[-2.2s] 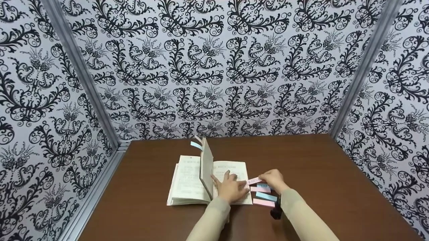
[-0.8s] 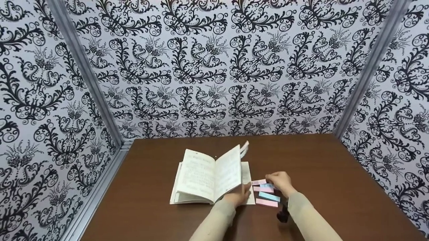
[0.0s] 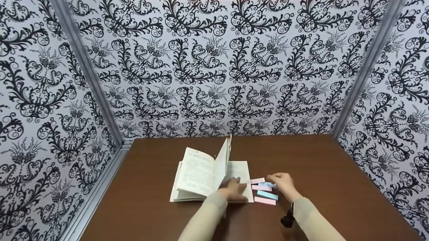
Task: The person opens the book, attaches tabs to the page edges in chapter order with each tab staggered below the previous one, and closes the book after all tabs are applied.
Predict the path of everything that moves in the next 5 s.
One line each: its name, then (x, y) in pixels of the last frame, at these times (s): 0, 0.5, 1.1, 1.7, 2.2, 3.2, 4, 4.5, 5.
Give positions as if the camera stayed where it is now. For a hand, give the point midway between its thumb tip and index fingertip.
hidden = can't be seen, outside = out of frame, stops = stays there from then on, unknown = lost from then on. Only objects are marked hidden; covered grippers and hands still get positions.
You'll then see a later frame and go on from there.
left hand: (248, 194) (248, 198) (248, 200) (247, 198) (246, 200) (247, 200) (246, 193) (248, 179) (242, 172)
right hand: (269, 180) (267, 181) (268, 181) (269, 184) (269, 186) (268, 186) (268, 184) (264, 186) (255, 190)

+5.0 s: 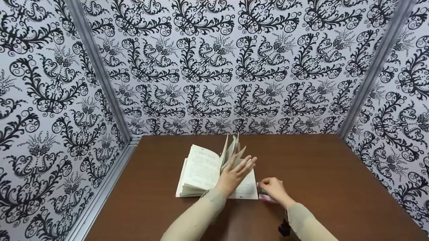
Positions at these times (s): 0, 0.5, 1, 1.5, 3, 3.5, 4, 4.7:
left hand: (247, 169) (229, 170) (226, 174) unknown
right hand: (260, 188) (242, 191) (232, 196) (231, 196) (229, 191) (219, 181) (217, 183) (218, 180)

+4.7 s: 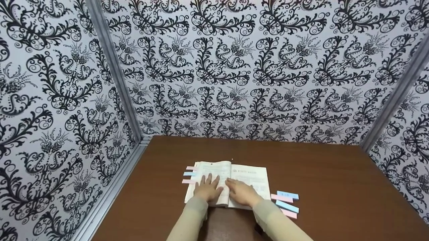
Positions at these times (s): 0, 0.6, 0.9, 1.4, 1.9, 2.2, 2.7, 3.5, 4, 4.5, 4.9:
right hand: (229, 188) (225, 180) (225, 178) (226, 180) (226, 191) (227, 199) (226, 188) (226, 179) (226, 182) stops

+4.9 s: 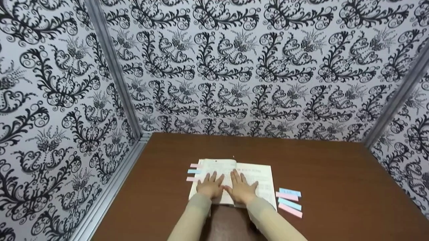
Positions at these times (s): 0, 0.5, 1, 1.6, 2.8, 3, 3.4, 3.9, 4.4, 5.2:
left hand: (224, 183) (223, 180) (233, 174) (246, 172) (258, 178) (262, 179) (269, 184) (281, 191) stops
right hand: (229, 181) (228, 179) (239, 172) (267, 174) (288, 192) (277, 204) (272, 219) (277, 224) stops

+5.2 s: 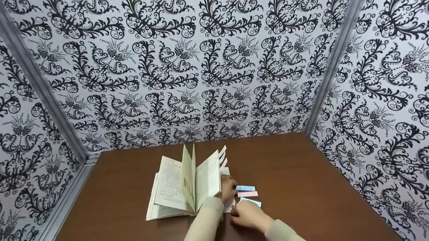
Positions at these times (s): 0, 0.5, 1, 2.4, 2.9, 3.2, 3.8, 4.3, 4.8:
blue sticky tab with writing: (245, 188) (242, 181) (231, 177) (224, 175) (223, 175) (223, 175) (221, 175) stops
blue sticky tab pad: (245, 189) (242, 181) (231, 177) (224, 175) (223, 175) (223, 175) (221, 176) stops
left hand: (238, 190) (234, 183) (224, 180) (217, 178) (216, 178) (216, 179) (216, 179) stops
right hand: (237, 220) (238, 218) (236, 218) (230, 173) (230, 174) stops

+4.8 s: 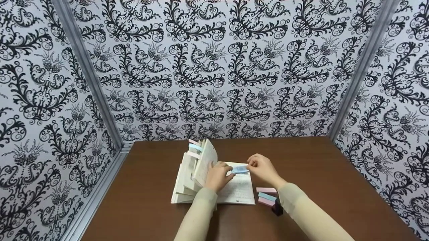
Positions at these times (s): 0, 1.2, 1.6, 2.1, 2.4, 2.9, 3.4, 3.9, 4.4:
blue sticky tab with writing: (241, 169) (257, 160) (260, 162) (263, 164) (264, 164) (264, 165) (260, 162) (255, 163) (254, 165)
blue sticky tab pad: (241, 171) (252, 178) (262, 191) (269, 205) (269, 209) stops
left hand: (234, 174) (245, 181) (253, 192) (260, 197) (261, 207) (258, 189) (245, 175) (234, 176) (230, 182)
right hand: (249, 170) (267, 162) (270, 165) (272, 166) (274, 167) (273, 167) (269, 165) (264, 165) (261, 168)

